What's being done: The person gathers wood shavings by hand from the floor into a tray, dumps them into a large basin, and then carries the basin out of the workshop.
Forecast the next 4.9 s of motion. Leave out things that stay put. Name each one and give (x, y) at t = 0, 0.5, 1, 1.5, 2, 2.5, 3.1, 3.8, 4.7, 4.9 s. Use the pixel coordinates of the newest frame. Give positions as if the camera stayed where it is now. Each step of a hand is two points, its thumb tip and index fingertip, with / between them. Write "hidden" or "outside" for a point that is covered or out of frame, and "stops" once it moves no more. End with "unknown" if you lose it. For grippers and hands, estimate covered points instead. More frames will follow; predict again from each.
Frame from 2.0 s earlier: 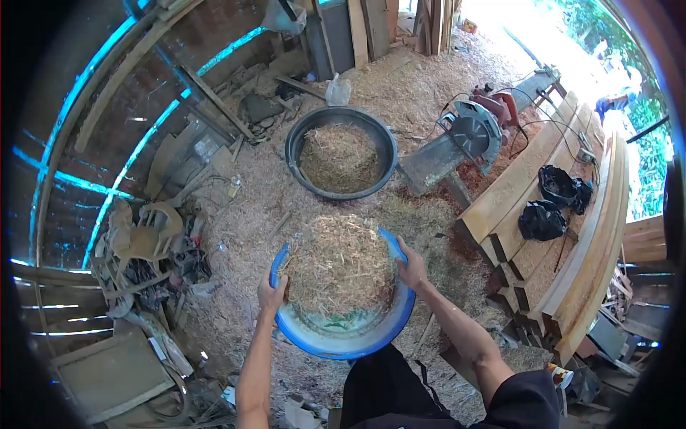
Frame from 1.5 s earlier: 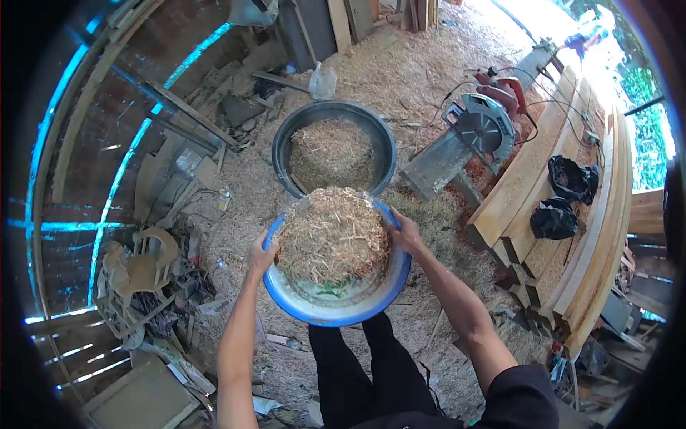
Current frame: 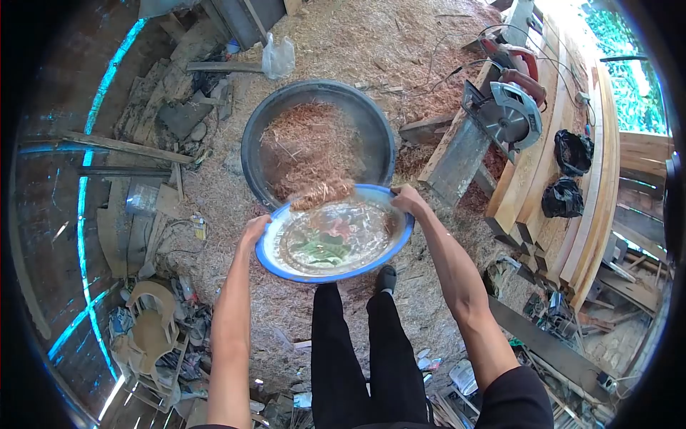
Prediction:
blue-rimmed floral tray: (334, 234) (351, 267) (439, 334) (465, 367) (440, 359) (429, 344) (416, 325) (386, 302) (376, 290) (376, 289)
left hand: (270, 220)/(272, 226) (287, 247)/(291, 249) (400, 355)/(397, 341) (446, 383)/(438, 372) (417, 369)/(409, 358) (402, 368)/(390, 363) (388, 347)/(379, 343) (358, 322)/(351, 317) (348, 310)/(339, 308) (351, 309)/(341, 307)
right hand: (394, 203)/(391, 198) (412, 246)/(411, 234) (496, 326)/(501, 310) (507, 366)/(513, 351) (481, 358)/(486, 346) (468, 327)/(470, 315) (443, 307)/(442, 295) (417, 289)/(417, 279) (406, 274)/(407, 265) (406, 272)/(407, 263)

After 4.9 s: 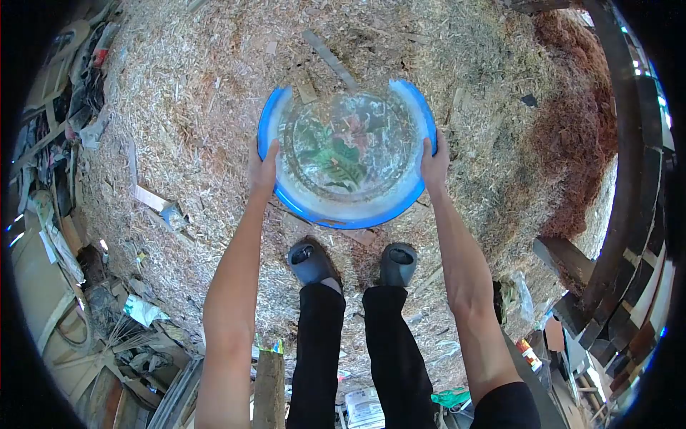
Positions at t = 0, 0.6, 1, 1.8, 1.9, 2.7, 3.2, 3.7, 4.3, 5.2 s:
heap of wood shavings: hidden hidden (360, 46) (351, 28) (351, 31) (349, 44) (350, 79) (345, 103) (350, 132) (344, 120)
left hand: (275, 141)/(258, 136) (263, 113)/(249, 106) (287, 2)/outside outside outside (326, 15)/(304, 11) (323, 52)/(310, 47) (326, 117)/(317, 97) (344, 128)/(337, 100) (296, 52)/(266, 37)
right hand: (429, 139)/(438, 128) (438, 94)/(448, 82) outside outside outside (360, 14)/(362, 3) (364, 48)/(364, 30) (360, 108)/(353, 76) (372, 105)/(382, 76) (420, 51)/(443, 41)

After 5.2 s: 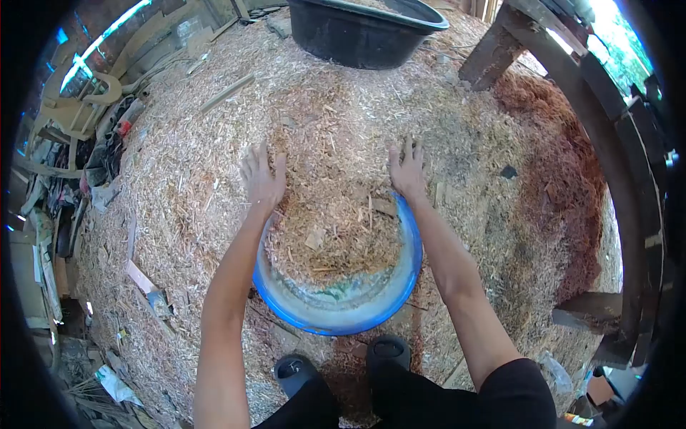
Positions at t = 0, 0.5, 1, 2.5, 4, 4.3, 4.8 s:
heap of wood shavings: (332, 231) (332, 231) (326, 224) (338, 236) (334, 247) stops
left hand: (282, 157)/(259, 143) (295, 136)/(266, 128) (291, 117)/(276, 107) (323, 180)/(318, 163) (269, 243)/(250, 216) (277, 243)/(254, 214) (259, 238)/(246, 214)
right hand: (392, 149)/(412, 137) (336, 121)/(357, 107) (334, 108)/(344, 96) (350, 185)/(348, 170) (402, 230)/(415, 204) (400, 233)/(411, 207) (409, 225)/(413, 202)

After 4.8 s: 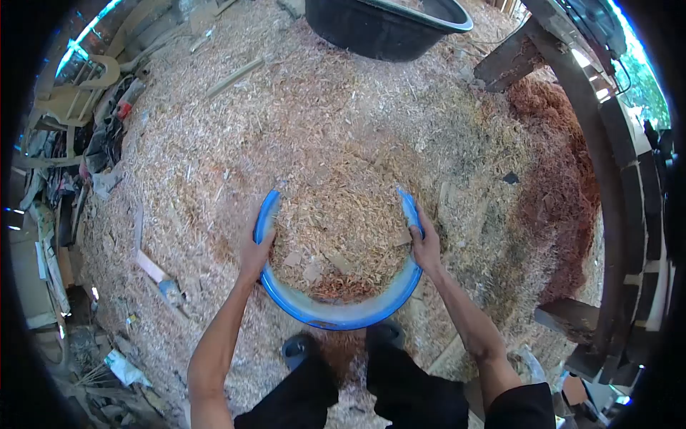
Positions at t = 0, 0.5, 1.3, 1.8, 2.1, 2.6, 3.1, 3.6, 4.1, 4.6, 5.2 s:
blue-rimmed floral tray: (339, 251) (350, 326) outside outside outside outside outside outside (208, 42) (174, 178) (165, 147)
heap of wood shavings: (341, 236) (349, 259) (368, 33) (367, 7) (373, 10) outside outside stops
left hand: (273, 234)/(259, 210) (135, 255)/(136, 196) outside outside outside outside outside outside (126, 70)/(130, 85) (138, 236)/(145, 246) (134, 200)/(141, 206)
right hand: (414, 227)/(420, 205) (559, 248)/(563, 192) outside outside outside outside outside outside outside (192, 113)/(197, 90) (185, 99)/(184, 81)

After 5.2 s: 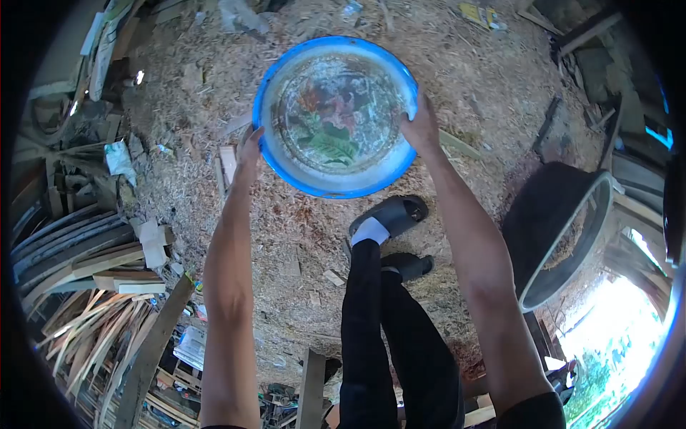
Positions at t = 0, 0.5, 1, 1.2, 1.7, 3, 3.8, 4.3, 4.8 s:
large black plastic basin: (558, 236) (558, 236) (558, 236) (558, 234) (583, 250) hidden hidden hidden (616, 372)
heap of wood shavings: (566, 236) (566, 236) (566, 236) (569, 234) (593, 253) hidden hidden hidden (618, 375)
left hand: (260, 128)/(260, 125) (346, 187)/(344, 180) (585, 176)/(568, 162) (601, 167)/(589, 156) (619, 183)/(616, 170) unknown
right hand: (400, 113)/(420, 86) (502, 232)/(512, 215) (539, 302)/(534, 314) (526, 298)/(521, 299) (552, 321)/(551, 316) unknown

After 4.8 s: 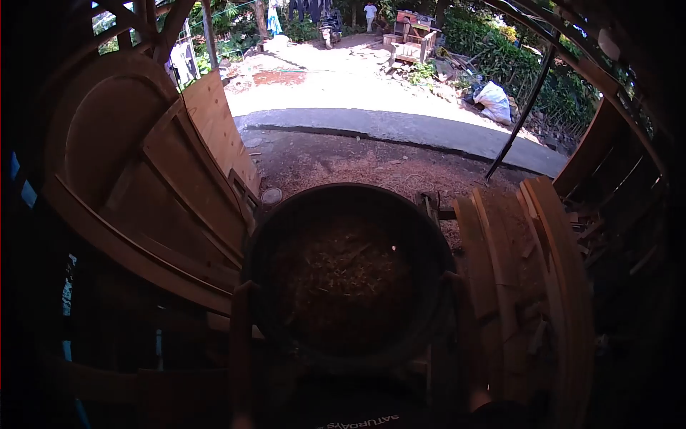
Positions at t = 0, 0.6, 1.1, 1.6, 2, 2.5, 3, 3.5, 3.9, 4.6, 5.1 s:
large black plastic basin: (348, 276) (359, 139) (332, 89) (322, 75) (318, 66) (292, 65) (272, 64) (253, 57) (231, 62) (189, 78) (163, 93)
heap of wood shavings: (345, 279) (355, 138) (330, 89) (319, 76) (317, 68) (292, 67) (272, 65) (252, 58) (232, 63) (190, 80) (164, 94)
left hand: (255, 285)/(259, 287) (301, 139)/(301, 135) (292, 96)/(290, 98) (288, 79)/(288, 82) (293, 74)/(289, 75) (273, 72)/(268, 74) (259, 69)/(256, 72) (242, 65)/(242, 67) (224, 67)/(223, 70) (185, 80)/(184, 83) (159, 95)/(159, 97)
right hand: (441, 278)/(441, 264) (426, 150)/(425, 144) (378, 89)/(377, 87) (358, 73)/(356, 71) (350, 61)/(347, 61) (308, 58)/(304, 58) (284, 58)/(282, 59) (260, 52)/(258, 54) (234, 57)/(232, 60) (189, 76)/(185, 78) (163, 91)/(159, 94)

